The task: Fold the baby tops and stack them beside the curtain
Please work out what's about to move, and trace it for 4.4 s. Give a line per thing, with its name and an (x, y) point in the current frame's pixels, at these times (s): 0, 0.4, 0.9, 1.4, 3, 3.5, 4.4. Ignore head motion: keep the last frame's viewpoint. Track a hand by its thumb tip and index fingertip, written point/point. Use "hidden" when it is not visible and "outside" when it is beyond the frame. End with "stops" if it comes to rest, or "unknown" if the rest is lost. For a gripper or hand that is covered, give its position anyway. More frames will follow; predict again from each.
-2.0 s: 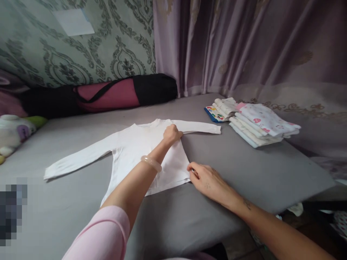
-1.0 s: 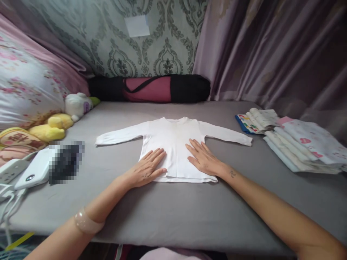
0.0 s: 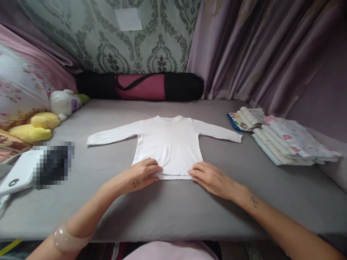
left hand: (159, 177)/(165, 173) (138, 179)/(149, 179) (165, 147)/(162, 152) (193, 130)/(193, 121) (166, 119)/(165, 119) (158, 111)/(163, 118) (164, 119)/(163, 114)
right hand: (195, 178)/(189, 178) (210, 178)/(202, 184) (237, 135)/(232, 134) (233, 133)/(233, 133) (184, 108)/(184, 108) (166, 115)/(164, 118) (162, 130)/(164, 120)

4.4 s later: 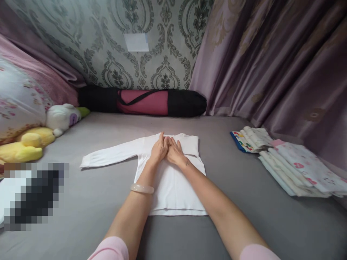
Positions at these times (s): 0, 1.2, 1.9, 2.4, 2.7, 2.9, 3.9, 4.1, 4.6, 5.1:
left hand: (166, 139)/(165, 133) (167, 143)/(167, 139) (125, 137)/(125, 137) (95, 160)/(90, 157) unknown
right hand: (164, 150)/(165, 138) (187, 144)/(195, 138) (156, 148)/(158, 140) (155, 145)/(157, 142) (145, 145)/(145, 139) (142, 146)/(145, 139) (163, 136)/(159, 137) (178, 135)/(170, 140) (178, 137)/(177, 139) (185, 142)/(184, 139)

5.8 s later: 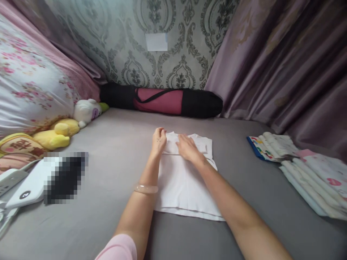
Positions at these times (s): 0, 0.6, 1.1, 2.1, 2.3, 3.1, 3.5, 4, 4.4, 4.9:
left hand: (162, 131)/(164, 129) (170, 136)/(168, 134) (176, 144)/(168, 137) (202, 161)/(202, 152) (204, 164)/(203, 153) (182, 145)/(178, 139) (181, 146)/(174, 138) (177, 181)/(177, 160) (156, 192)/(160, 172) (157, 158)/(156, 157)
right hand: (179, 142)/(178, 136) (169, 151)/(171, 139) (185, 150)/(190, 142) (201, 142)/(199, 143) (200, 141)/(199, 140) (188, 148)/(188, 141) (187, 150)/(187, 142) (199, 181)/(193, 165) (211, 209)/(200, 191) (214, 221)/(203, 198)

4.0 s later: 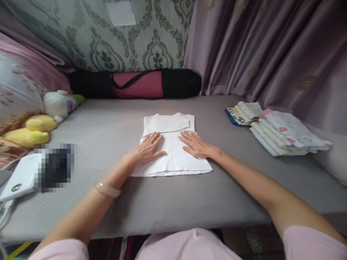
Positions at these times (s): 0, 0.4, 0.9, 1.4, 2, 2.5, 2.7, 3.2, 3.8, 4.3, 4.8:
left hand: (165, 152)/(163, 136) (147, 163)/(149, 148) (145, 137)/(144, 138) (142, 138)/(143, 138) (139, 137)/(140, 137) (141, 136)/(142, 135) (144, 134)/(147, 131) (146, 137)/(156, 129) (146, 137)/(155, 128) (144, 138)/(149, 129) (137, 170)/(146, 167)
right hand: (184, 148)/(179, 138) (194, 166)/(186, 155) (196, 173)/(187, 160) (198, 135)/(198, 137) (197, 132)/(197, 133) (197, 132)/(196, 132) (190, 124)/(191, 127) (187, 120)/(188, 120) (190, 120)/(188, 118) (190, 128)/(184, 125) (205, 164)/(195, 162)

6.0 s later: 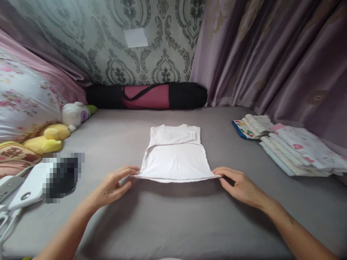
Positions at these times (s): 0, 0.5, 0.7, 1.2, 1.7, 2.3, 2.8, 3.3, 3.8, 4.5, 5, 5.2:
white long-sleeved baby top: (176, 154) (176, 144) (175, 141) (176, 139) stops
left hand: (133, 180)/(139, 177) (140, 142)/(141, 142) (143, 136)/(144, 135) (148, 130)/(150, 127) (152, 131)/(151, 129) (148, 125)/(150, 134) (147, 131)/(146, 131) (170, 139)/(170, 133) (164, 139)/(158, 132) (155, 140)/(154, 134) stops
right hand: (221, 179)/(213, 177) (215, 142)/(212, 141) (209, 133)/(207, 131) (203, 129)/(202, 128) (202, 130)/(203, 130) (201, 131)/(203, 133) (202, 131)/(202, 133) (172, 140)/(170, 133) (182, 138)/(183, 131) (196, 136)/(201, 129) (188, 137)/(191, 130) (188, 137)/(191, 130)

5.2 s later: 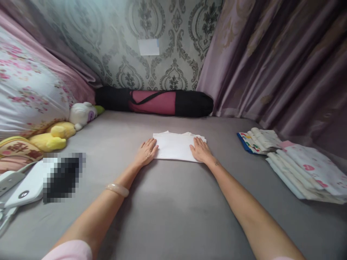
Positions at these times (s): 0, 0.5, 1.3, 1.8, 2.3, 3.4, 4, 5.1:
left hand: (157, 147)/(157, 141) (156, 146)/(157, 140) (155, 145)/(156, 140) (153, 144)/(155, 139) (151, 142)/(153, 138) (158, 149)/(160, 143) (158, 149)/(160, 143) (168, 144)/(168, 143)
right hand: (191, 145)/(194, 138) (175, 145)/(177, 137) (164, 144)/(168, 135) (158, 143)/(162, 135) (152, 143)/(154, 135) (172, 146)/(174, 138) (188, 144)/(191, 138) (203, 145)/(204, 150)

